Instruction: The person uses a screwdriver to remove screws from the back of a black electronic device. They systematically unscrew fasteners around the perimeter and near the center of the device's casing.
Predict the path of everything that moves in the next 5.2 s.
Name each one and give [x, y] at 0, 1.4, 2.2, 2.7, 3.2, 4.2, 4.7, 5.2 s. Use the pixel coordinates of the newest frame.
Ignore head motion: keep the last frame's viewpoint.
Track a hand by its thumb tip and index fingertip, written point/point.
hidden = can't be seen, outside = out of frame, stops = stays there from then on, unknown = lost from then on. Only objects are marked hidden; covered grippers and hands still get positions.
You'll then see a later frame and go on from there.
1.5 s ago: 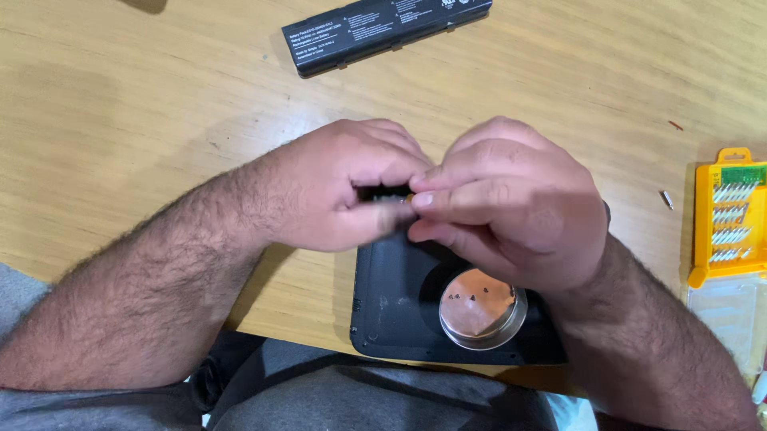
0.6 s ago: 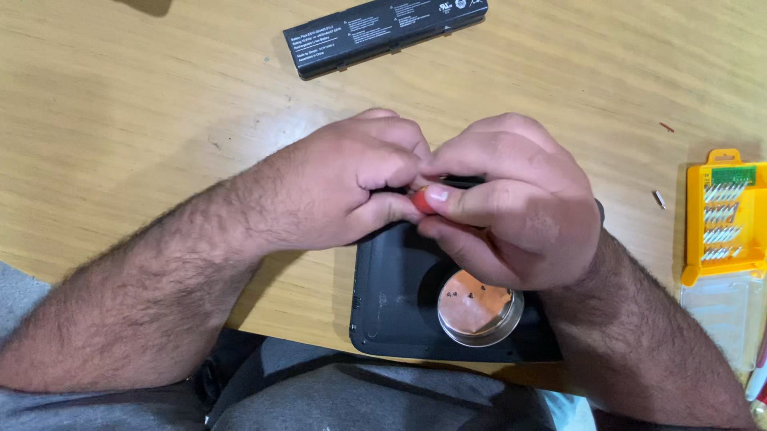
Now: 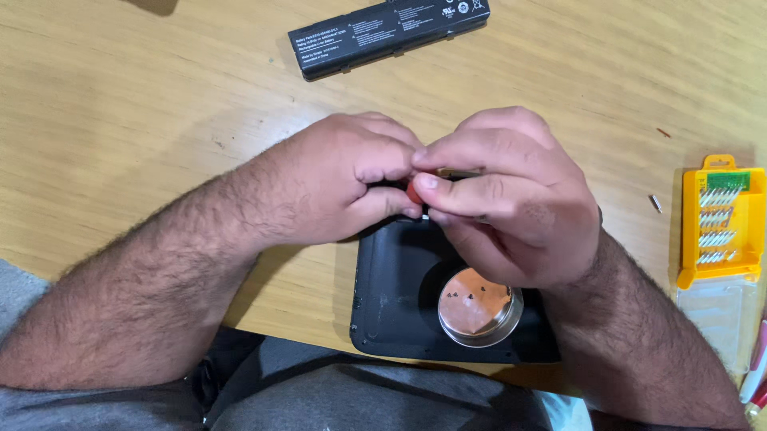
red and orange screwdriver: [416, 192] [443, 193] [455, 205] [425, 203] [413, 202] [409, 194] [406, 204] [408, 202]
left hand: [424, 208]/[426, 203] [338, 266]/[345, 253] [382, 122]/[375, 124] [371, 198]/[385, 183] [373, 198]/[388, 180] [416, 198]/[400, 204] [372, 191]/[389, 172] [364, 193]/[378, 180]
right hand: [430, 194]/[424, 195] [462, 178]/[444, 193] [444, 225]/[462, 192] [418, 216]/[423, 185] [414, 220]/[419, 190] [427, 202]/[415, 183] [411, 214]/[417, 202] [408, 228]/[424, 195]

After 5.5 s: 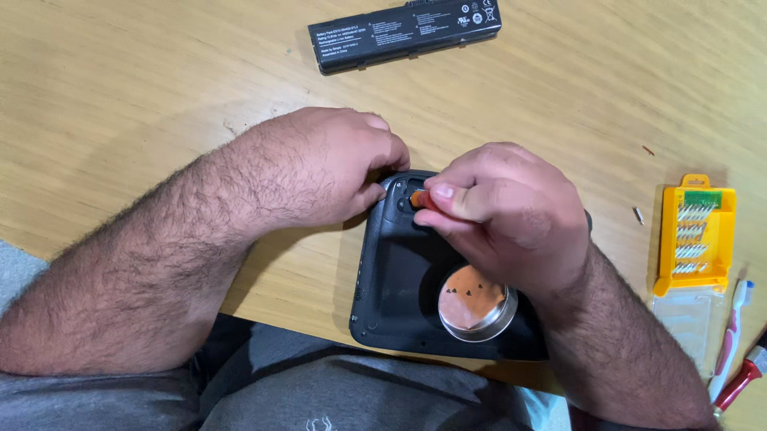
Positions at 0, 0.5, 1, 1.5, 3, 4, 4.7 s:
red and orange screwdriver: [425, 200] [426, 199] [430, 197] [432, 201] [439, 193] [507, 174] [451, 192]
left hand: [380, 190]/[390, 178] [380, 189]/[389, 179] [376, 190]/[387, 181] [379, 193]/[389, 179] [377, 192]/[398, 174] [385, 225]/[402, 202] [379, 208]/[387, 186]
right hand: [417, 208]/[442, 199] [421, 210]/[452, 203] [413, 214]/[443, 195] [425, 215]/[445, 196] [409, 206]/[450, 183] [483, 168]/[538, 146] [432, 209]/[455, 172]

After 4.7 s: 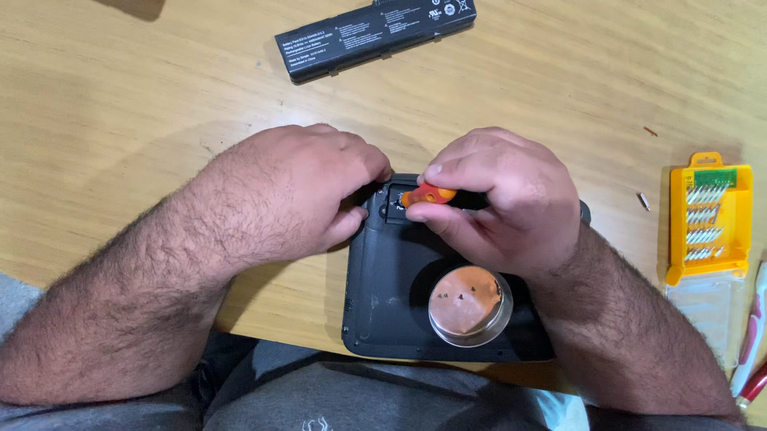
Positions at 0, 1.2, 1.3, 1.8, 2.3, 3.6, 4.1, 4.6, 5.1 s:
red and orange screwdriver: [425, 195] [404, 211] [405, 212] [409, 205] [413, 198] [396, 200] [401, 202] [404, 198] [429, 191]
left hand: [362, 213]/[369, 191] [423, 231]/[395, 193] [433, 218]/[393, 195] [407, 209]/[409, 177] [426, 212]/[407, 186] [363, 239]/[375, 182] [364, 234]/[372, 182] stops
right hand: [408, 213]/[428, 174] [428, 206]/[381, 188] [408, 238]/[386, 191] [438, 208]/[389, 195] [395, 224]/[420, 193] [387, 213]/[408, 194] [402, 212]/[415, 200] [402, 209]/[419, 192] [397, 191]/[445, 189]

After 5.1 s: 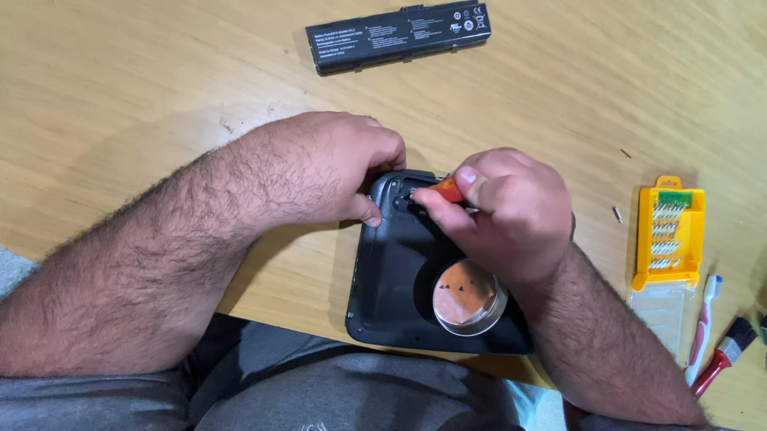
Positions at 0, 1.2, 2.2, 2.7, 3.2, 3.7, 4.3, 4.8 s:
red and orange screwdriver: [445, 190] [496, 179] [542, 303] [594, 291] [638, 291] [643, 304] [654, 344] [629, 320]
left hand: [373, 225]/[383, 178] [375, 228]/[430, 176] [384, 244]/[393, 206] [466, 280]/[486, 246] [512, 304]/[512, 279] [507, 281]/[504, 279] [528, 284]/[519, 283] [524, 276]/[527, 269]
right hand: [414, 189]/[460, 190] [495, 188]/[542, 152] [522, 315]/[553, 299] [570, 298]/[642, 280] [646, 295]/[698, 280] [638, 315]/[713, 303] [596, 357]/[733, 366] [594, 330]/[696, 344]

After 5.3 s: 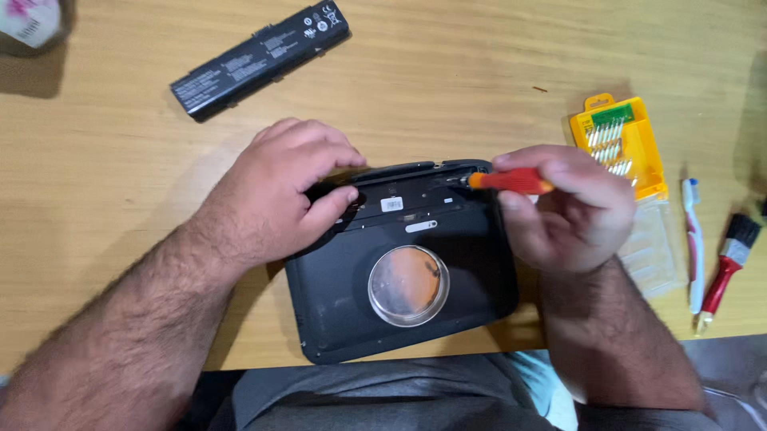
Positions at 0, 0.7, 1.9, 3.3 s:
red and orange screwdriver: [503, 181] [477, 175] [466, 171] [468, 170]
left hand: [354, 193]/[362, 164] [336, 188]/[362, 175] stops
right hand: [509, 191]/[549, 166] [475, 182]/[500, 170] [465, 177]/[484, 169] [457, 178]/[502, 176]

